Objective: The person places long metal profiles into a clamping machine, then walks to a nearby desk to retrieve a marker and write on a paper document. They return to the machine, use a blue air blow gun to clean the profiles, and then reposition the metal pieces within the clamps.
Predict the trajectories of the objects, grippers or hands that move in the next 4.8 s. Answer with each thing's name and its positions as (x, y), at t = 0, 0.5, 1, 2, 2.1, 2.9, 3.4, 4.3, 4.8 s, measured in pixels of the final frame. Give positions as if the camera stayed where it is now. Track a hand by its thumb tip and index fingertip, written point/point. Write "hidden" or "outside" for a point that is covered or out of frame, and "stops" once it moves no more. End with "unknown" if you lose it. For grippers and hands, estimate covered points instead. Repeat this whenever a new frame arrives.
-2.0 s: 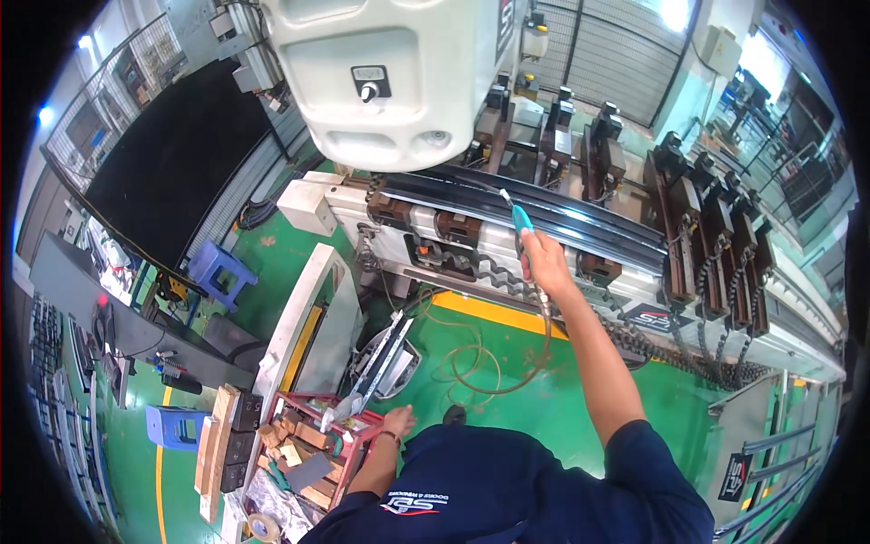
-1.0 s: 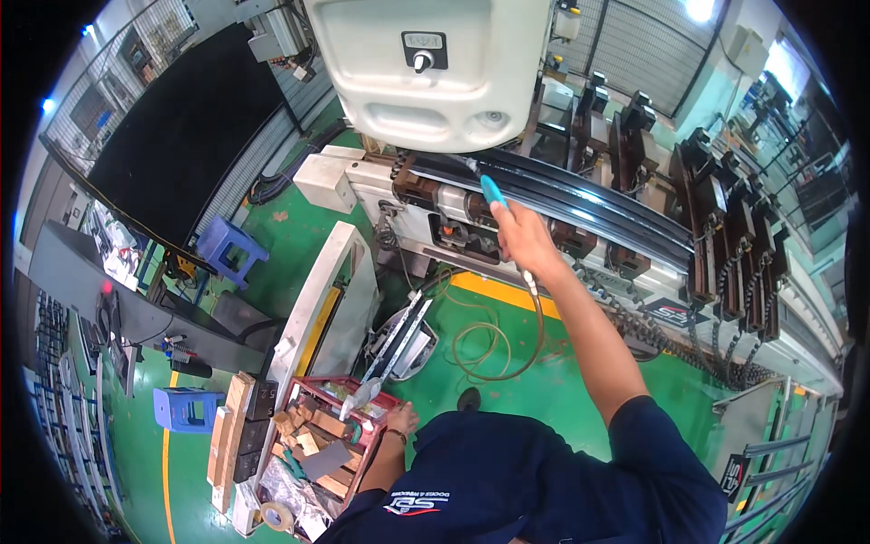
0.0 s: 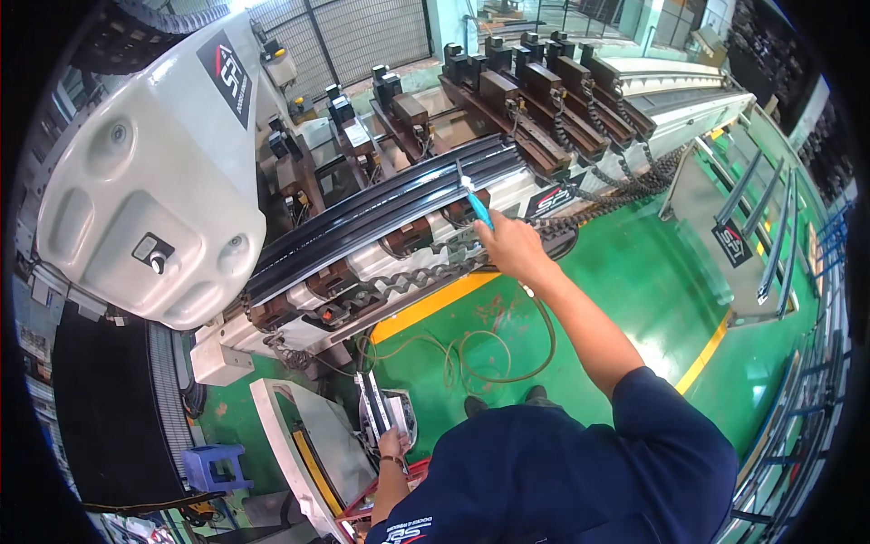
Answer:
blue air blow gun: (478, 208) (493, 249) (539, 231) (579, 160) (575, 162) (294, 361) (281, 418) (262, 443) (266, 434)
long black metal profile: (381, 194) (381, 194) (381, 194) (381, 194) (381, 194) (381, 194) (381, 194) (381, 194) (368, 211)
left hand: (393, 426)/(399, 429) (413, 444)/(419, 447) (409, 439)/(416, 443) (413, 450)/(420, 452) (413, 450)/(420, 452) (426, 400)/(427, 390) (357, 377)/(366, 376) (302, 443)/(309, 442) (392, 397)/(391, 399)
right hand: (474, 233)/(488, 231) (501, 265)/(513, 260) (548, 242)/(555, 243) (581, 167)/(587, 188) (579, 172)/(585, 193) (344, 347)/(350, 339) (384, 372)/(373, 358) (465, 283)/(472, 280) (395, 191)/(401, 185)

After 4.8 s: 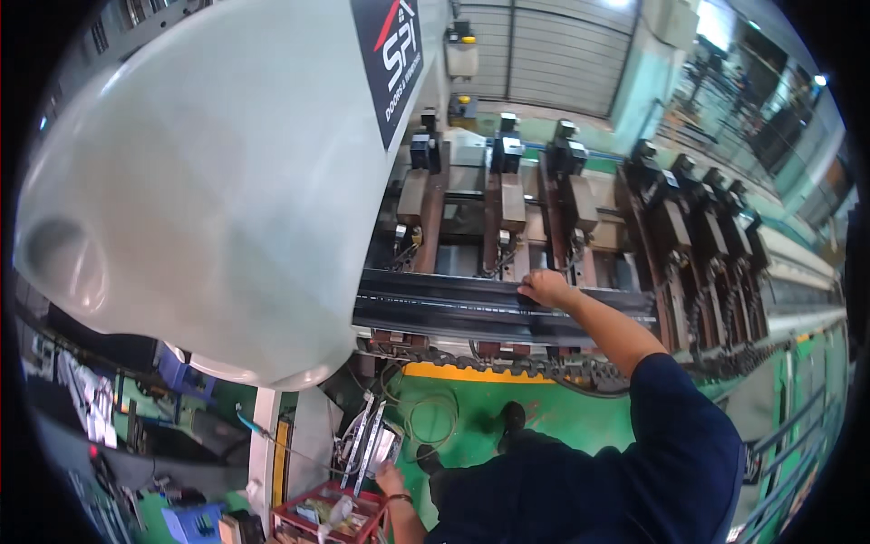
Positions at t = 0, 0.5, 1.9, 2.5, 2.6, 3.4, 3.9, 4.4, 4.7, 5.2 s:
long black metal profile: (476, 290) (531, 274) (654, 172) (516, 121) (501, 120) (474, 127) (467, 130) (479, 130) stops
long black metal profile: (473, 324) (494, 327) (498, 335) stops
left hand: (390, 459)/(388, 458) (537, 329)/(521, 326) (646, 193)/(655, 153) (472, 134)/(484, 107) (459, 133)/(469, 107) (445, 138)/(454, 112) (469, 135)/(469, 108) (462, 135)/(468, 112) (455, 135)/(463, 110) (444, 135)/(458, 110)
right hand: (516, 290)/(525, 283) (584, 273)/(593, 274) (708, 188)/(715, 167) (536, 122)/(546, 120) (518, 118)/(527, 115) (498, 121)/(499, 115) (474, 116)/(474, 112) (526, 130)/(527, 114) (694, 284)/(701, 283) unknown

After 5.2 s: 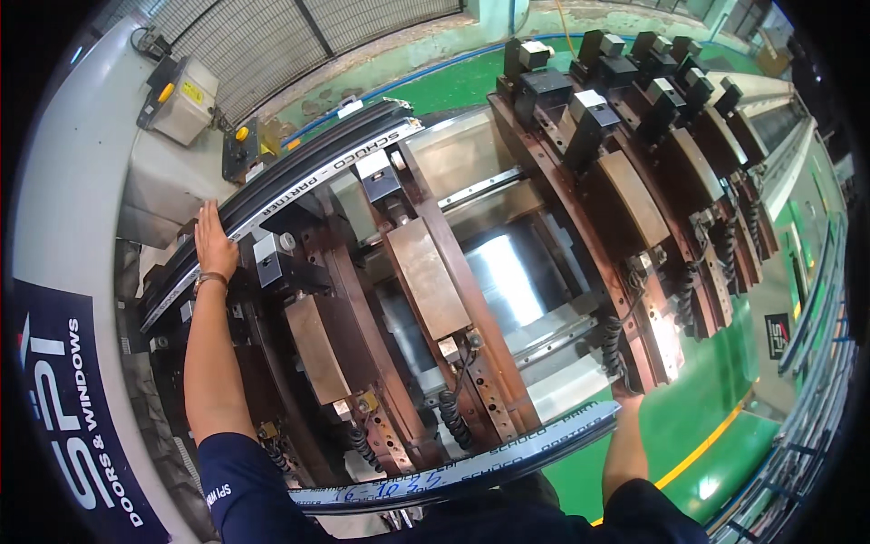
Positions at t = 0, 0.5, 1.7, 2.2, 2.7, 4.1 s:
long black metal profile: (256, 201) (244, 199) (256, 204) (225, 269) stops
long black metal profile: (421, 483) (421, 483) (421, 483) (421, 483) (421, 483) (641, 483)
left hand: (224, 239)/(214, 197) (205, 240)/(202, 202) (246, 243)/(217, 202) (411, 517)/(382, 517) (554, 538)/(557, 535) (625, 469)/(588, 477)

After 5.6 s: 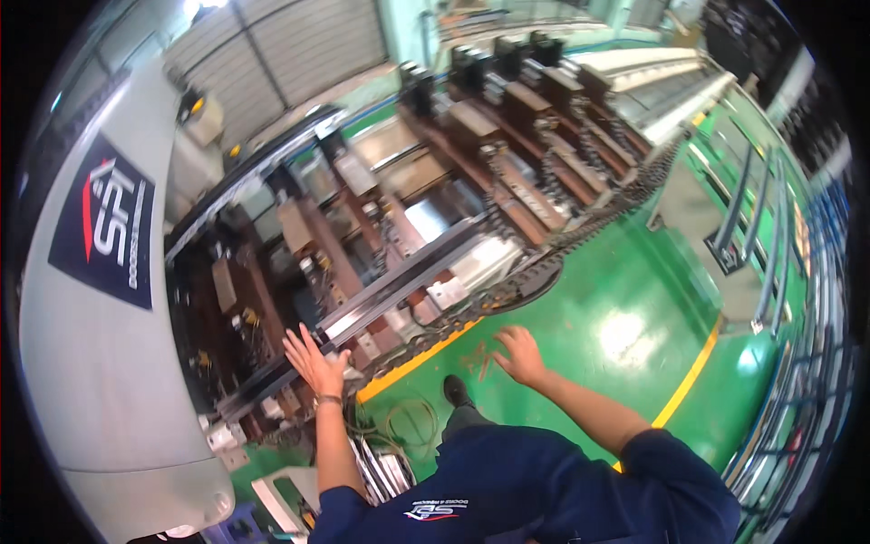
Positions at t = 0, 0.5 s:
long black metal profile: (356, 313) (419, 386)
left hand: (349, 352)/(305, 324) (657, 475)/(683, 451)
right hand: (495, 356)/(498, 338) (658, 455)/(645, 443)

